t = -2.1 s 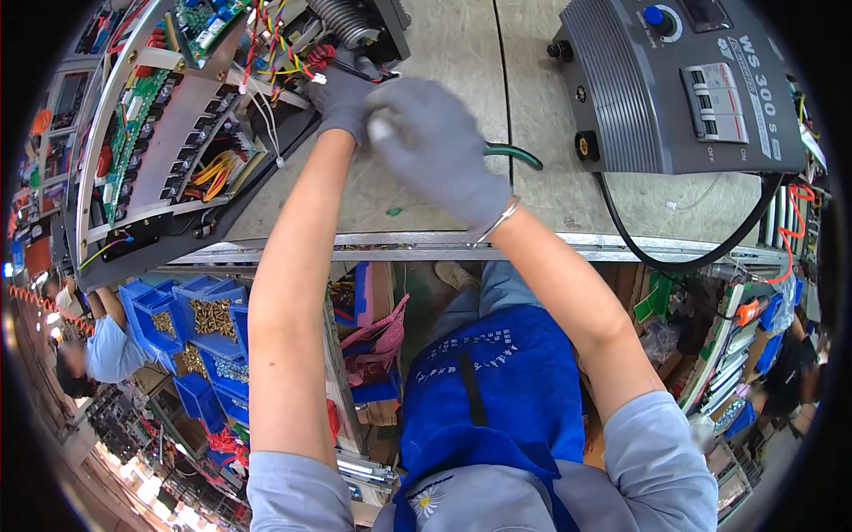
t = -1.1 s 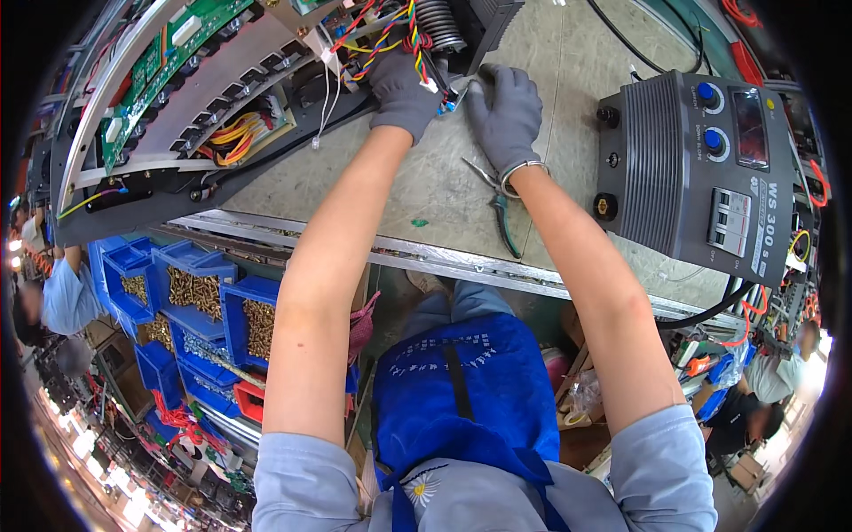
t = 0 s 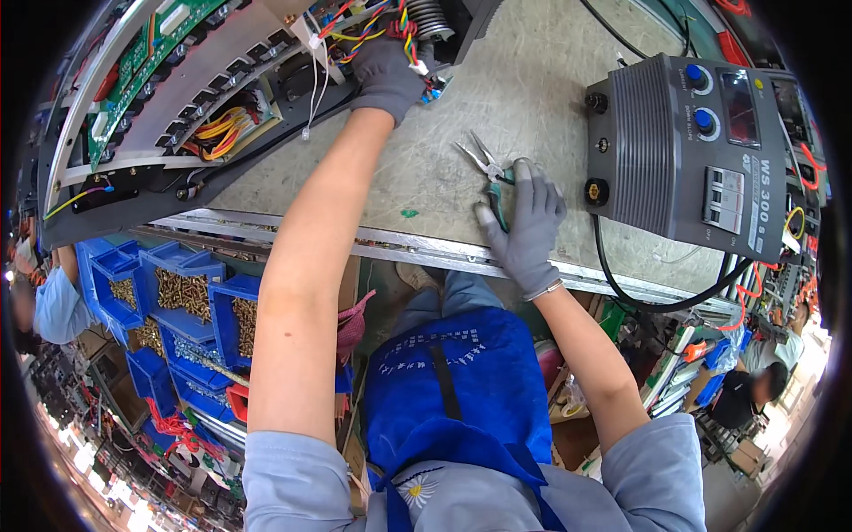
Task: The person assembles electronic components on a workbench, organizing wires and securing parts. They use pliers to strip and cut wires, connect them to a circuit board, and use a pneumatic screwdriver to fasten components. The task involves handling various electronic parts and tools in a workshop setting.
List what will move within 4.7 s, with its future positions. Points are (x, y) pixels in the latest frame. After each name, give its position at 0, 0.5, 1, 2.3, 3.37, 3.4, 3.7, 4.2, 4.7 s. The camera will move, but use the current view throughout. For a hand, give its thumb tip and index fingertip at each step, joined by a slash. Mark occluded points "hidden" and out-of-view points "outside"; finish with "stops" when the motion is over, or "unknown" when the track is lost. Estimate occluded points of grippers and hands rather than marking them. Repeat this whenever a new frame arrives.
green-handled needle-nose pliers: (494, 174) (495, 176) (501, 170) (467, 94) (464, 70) (463, 67) (459, 72) (461, 68) (464, 77)
small green circuit board: (431, 90) (431, 89) (427, 90) (369, 81) stops
left hand: (430, 45)/(408, 33) (421, 42)/(403, 28) (423, 41)/(405, 32) (359, 76)/(341, 70) stops
right hand: (484, 209)/(522, 164) (485, 209)/(521, 165) (501, 193)/(521, 173) (468, 134)/(456, 116) (459, 88)/(447, 94) (458, 84)/(445, 92) (455, 92)/(445, 98) (454, 70)/(444, 87) (456, 87)/(445, 88)

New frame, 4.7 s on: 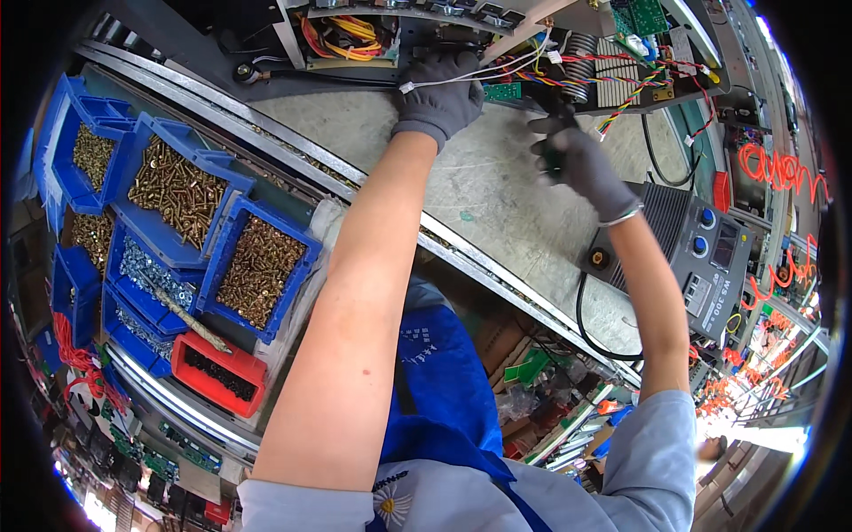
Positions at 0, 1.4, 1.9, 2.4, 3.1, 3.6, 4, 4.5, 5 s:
green-handled needle-nose pliers: (555, 130) (560, 128) (556, 130) (560, 131) (546, 134) (542, 127) (544, 146) (549, 116) (537, 140)
left hand: (475, 77)/(467, 62) (468, 78)/(462, 62) (474, 77)/(465, 62) (467, 77)/(458, 62) (457, 76)/(449, 63) (452, 72)/(446, 55) (450, 70)/(441, 56) (449, 69)/(436, 51) (453, 72)/(447, 56)
right hand: (556, 138)/(535, 129) (558, 128)/(535, 133) (552, 138)/(536, 142) (556, 133)/(539, 139) (541, 129)/(526, 138) (525, 136)/(519, 145) (543, 119)/(527, 138) (535, 132)/(518, 140) (540, 121)/(523, 129)

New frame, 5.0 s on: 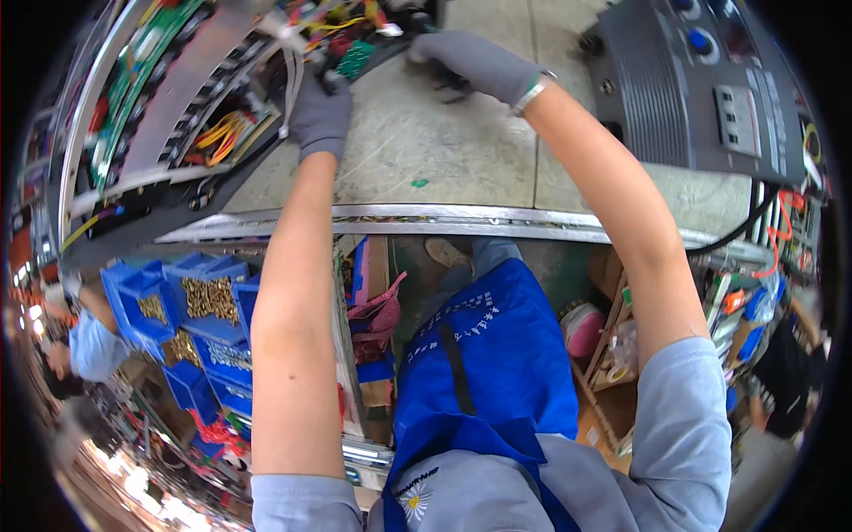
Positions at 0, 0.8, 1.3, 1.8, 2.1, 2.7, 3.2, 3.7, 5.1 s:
green-handled needle-nose pliers: (437, 66) (461, 48) (457, 43) (459, 39) (458, 37) (464, 33) (461, 38) (462, 38) (245, 368)
left hand: (336, 71)/(322, 64) (349, 70)/(331, 64) (349, 66)/(332, 59) (348, 62)/(331, 58) (346, 63)/(329, 59) (346, 62)/(328, 57) (347, 64)/(330, 58) (347, 65)/(337, 62) (390, 101)/(371, 86)
right hand: (414, 52)/(421, 66) (442, 48)/(446, 63) (451, 64)/(432, 64) (458, 63)/(440, 64) (457, 54)/(441, 58) (457, 46)/(442, 59) (460, 61)/(443, 66) (461, 56)/(444, 61) (410, 109)/(393, 95)

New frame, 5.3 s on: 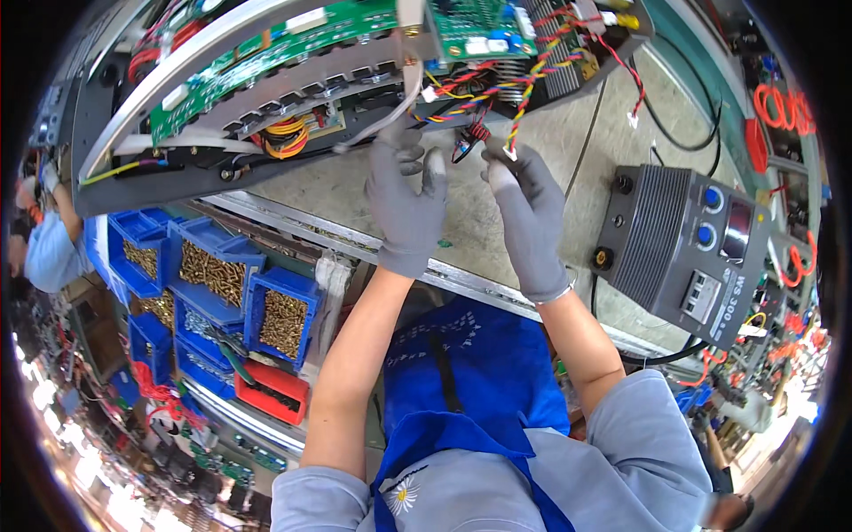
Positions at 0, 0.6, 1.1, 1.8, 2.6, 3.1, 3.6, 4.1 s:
yellow wire with ring terminal: hidden (475, 125) (436, 140) (444, 154) (464, 147) (458, 145) (440, 145) (460, 147)
left hand: (438, 155)/(410, 122) (398, 238)/(379, 209) (297, 330)/(284, 328) (371, 264)/(368, 245) (404, 237)/(393, 215) (247, 411)/(237, 409) (287, 332)/(277, 320) (283, 326)/(273, 321)
right hand: (498, 172)/(495, 150) (490, 165)/(480, 150) (425, 184)/(413, 183) (427, 191)/(409, 186) (445, 192)/(443, 184) (434, 183)/(429, 172) (412, 187)/(408, 172) (433, 194)/(429, 182)

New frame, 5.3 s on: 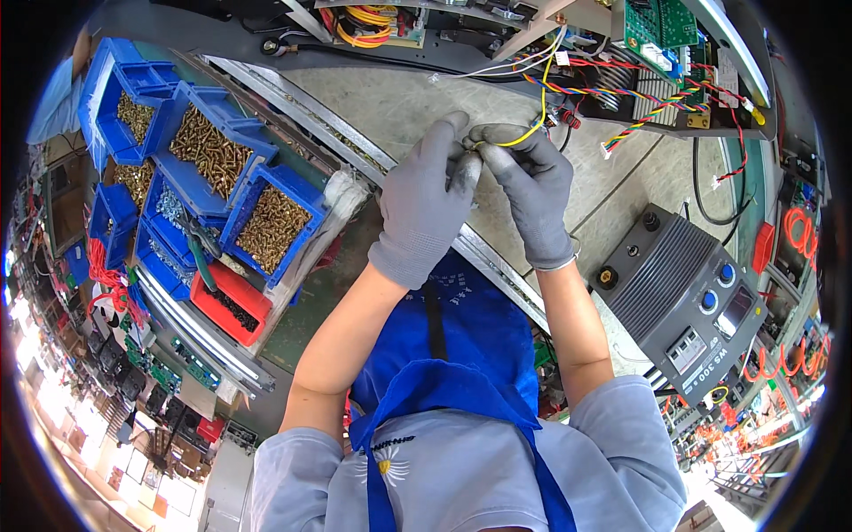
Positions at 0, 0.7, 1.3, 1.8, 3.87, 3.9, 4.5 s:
yellow wire with ring terminal: (538, 124) (544, 104) (568, 81) (543, 86) (514, 66) (515, 66) (528, 75)
left hand: (470, 166)/(464, 124) (538, 162)/(543, 148) (559, 126)/(560, 115) (541, 99)/(545, 92) (520, 121)/(516, 107) (520, 122)/(517, 106) (539, 135)/(558, 97)
right hand: (490, 152)/(487, 137) (566, 130)/(557, 135) (589, 127)/(565, 125) (582, 114)/(553, 103) (549, 103)/(539, 103) (549, 103)/(539, 103) (565, 115)/(552, 114)

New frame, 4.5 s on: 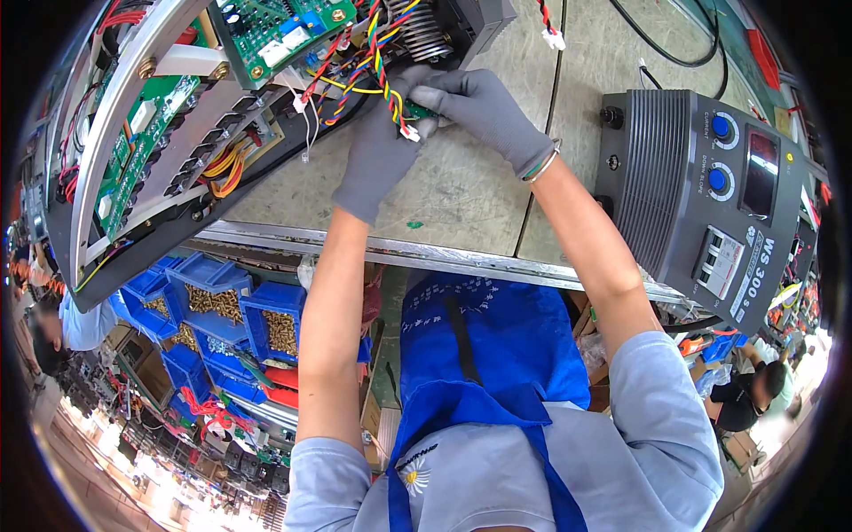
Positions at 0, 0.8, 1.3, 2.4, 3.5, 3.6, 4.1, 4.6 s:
small green circuit board: (418, 109) (414, 85) (412, 71) (399, 58) (378, 67) (376, 70) (392, 71) (372, 71)
yellow wire with ring terminal: (365, 90) (383, 64) (378, 53) (377, 49) (349, 49) (349, 51) (371, 30) (330, 49)
pneumatic screwdriver with orange hose: hidden hidden hidden hidden (665, 338) (655, 373) (527, 246) (570, 293)
left hand: (425, 126)/(413, 80) (413, 106)/(413, 82) (417, 85)/(410, 56) (398, 70)/(387, 59) (396, 78)/(363, 53) (392, 79)/(365, 52) (402, 75)/(384, 49) (383, 78)/(366, 58)
right hand: (419, 97)/(417, 100) (415, 85)/(417, 75) (481, 293)/(480, 273) (709, 318)/(696, 310) (668, 317)/(661, 325) (661, 361)/(638, 361) (529, 304)/(529, 216) (572, 354)/(564, 265)

